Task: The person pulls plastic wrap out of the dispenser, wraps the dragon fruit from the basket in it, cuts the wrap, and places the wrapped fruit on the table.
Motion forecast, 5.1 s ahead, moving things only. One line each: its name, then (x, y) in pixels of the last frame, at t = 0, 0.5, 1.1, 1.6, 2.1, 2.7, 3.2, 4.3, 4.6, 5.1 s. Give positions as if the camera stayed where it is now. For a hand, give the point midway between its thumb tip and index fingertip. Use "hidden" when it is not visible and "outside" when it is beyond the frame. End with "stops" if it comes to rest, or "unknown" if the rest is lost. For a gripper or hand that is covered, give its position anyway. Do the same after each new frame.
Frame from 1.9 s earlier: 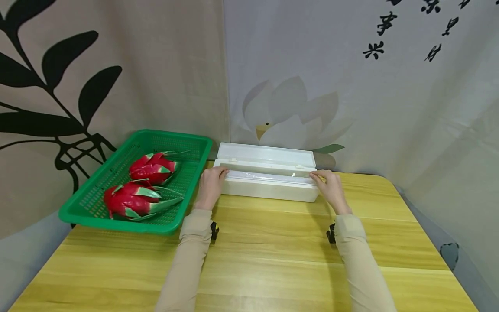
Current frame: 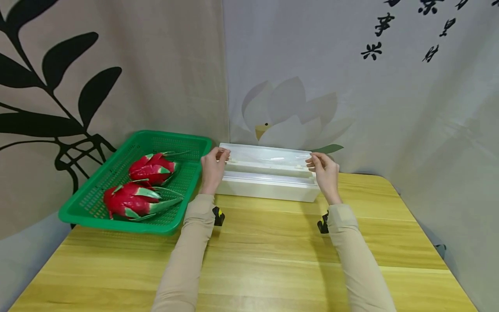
clear plastic wrap sheet: (269, 166) (269, 163) (270, 157) (272, 153) (274, 149) (273, 145) (274, 141) (276, 135) (277, 133) (277, 129)
left hand: (224, 151) (223, 147) (222, 141) (223, 135) (223, 128) (222, 122) (220, 117) (219, 102) (218, 99) (218, 93)
right hand: (306, 155) (311, 153) (315, 147) (319, 142) (322, 137) (325, 130) (327, 123) (333, 110) (336, 107) (341, 102)

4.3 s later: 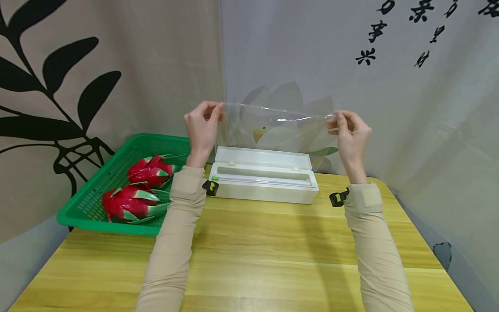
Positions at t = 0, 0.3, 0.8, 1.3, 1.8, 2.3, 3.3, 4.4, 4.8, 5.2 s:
clear plastic wrap sheet: (274, 137) (274, 135) (275, 131) (276, 129) (277, 126) (277, 124) (283, 134) (287, 174) (283, 193) (277, 214)
left hand: (218, 105) (218, 102) (218, 96) (218, 91) (217, 86) (216, 82) (216, 97) (204, 169) (200, 199) (196, 234)
right hand: (329, 113) (332, 110) (336, 105) (340, 100) (343, 94) (347, 88) (368, 112) (379, 179) (377, 203) (372, 231)

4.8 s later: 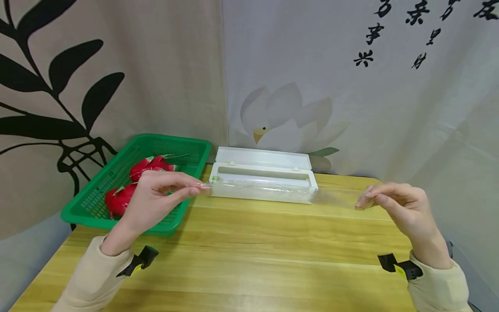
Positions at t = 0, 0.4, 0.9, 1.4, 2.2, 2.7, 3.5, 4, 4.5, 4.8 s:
clear plastic wrap sheet: (277, 187) (271, 206) (268, 225) (265, 237) (263, 240) (262, 242) stops
left hand: (199, 191) (195, 224) (193, 266) (195, 286) (199, 292) (199, 301) (204, 302) (205, 299) (204, 309) (209, 305)
right hand: (367, 198) (361, 224) (345, 262) (331, 284) (317, 295) (316, 301) (320, 308) (323, 303) (312, 289) (300, 284)

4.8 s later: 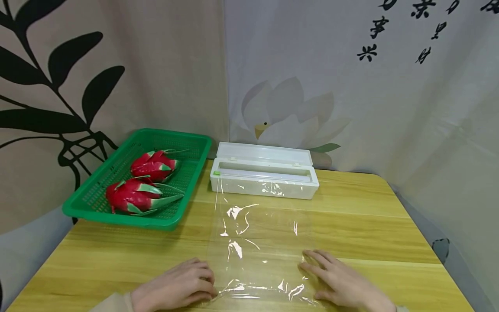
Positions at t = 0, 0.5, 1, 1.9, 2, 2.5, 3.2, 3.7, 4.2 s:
left hand: (210, 299) (212, 292) (204, 286) (152, 191) (149, 194) (142, 200) (141, 201) (141, 198) (141, 190)

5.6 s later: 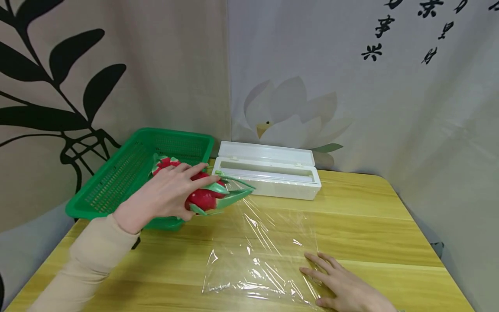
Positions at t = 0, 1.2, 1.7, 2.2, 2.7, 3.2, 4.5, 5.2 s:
clear plastic wrap sheet: (264, 241) (264, 241) (264, 241) (264, 241) (264, 241) (267, 242) (267, 230) (267, 227)
red dragon fruit with long green tips: (200, 193) (268, 236) (268, 239) (266, 244) stops
left hand: (200, 197) (267, 236) (272, 240) (264, 247) (255, 245) (215, 290) (224, 258) (244, 240)
right hand: (300, 285) (301, 285) (302, 283) (311, 284) (310, 285) (314, 301) (312, 256) (289, 234)

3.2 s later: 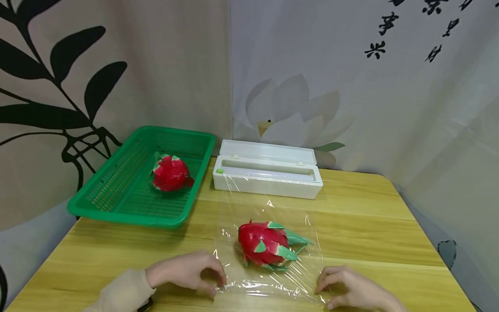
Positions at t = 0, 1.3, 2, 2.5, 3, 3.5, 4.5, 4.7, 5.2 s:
clear plastic wrap sheet: (268, 241) (269, 229) (269, 226) (269, 224) (268, 222) (267, 218) (269, 210) (269, 207) (270, 203)
red dragon fruit with long green tips: (267, 244) (267, 244) (268, 242) (268, 242) (267, 238) (268, 230) (270, 216) (271, 213) (271, 208)
left hand: (216, 289) (225, 257) (245, 239) (253, 231) (255, 220) (253, 213) (264, 218) (264, 214) (262, 206)
right hand: (315, 301) (314, 255) (290, 233) (289, 236) (289, 229) (273, 236) (277, 211) (279, 206) (278, 200)

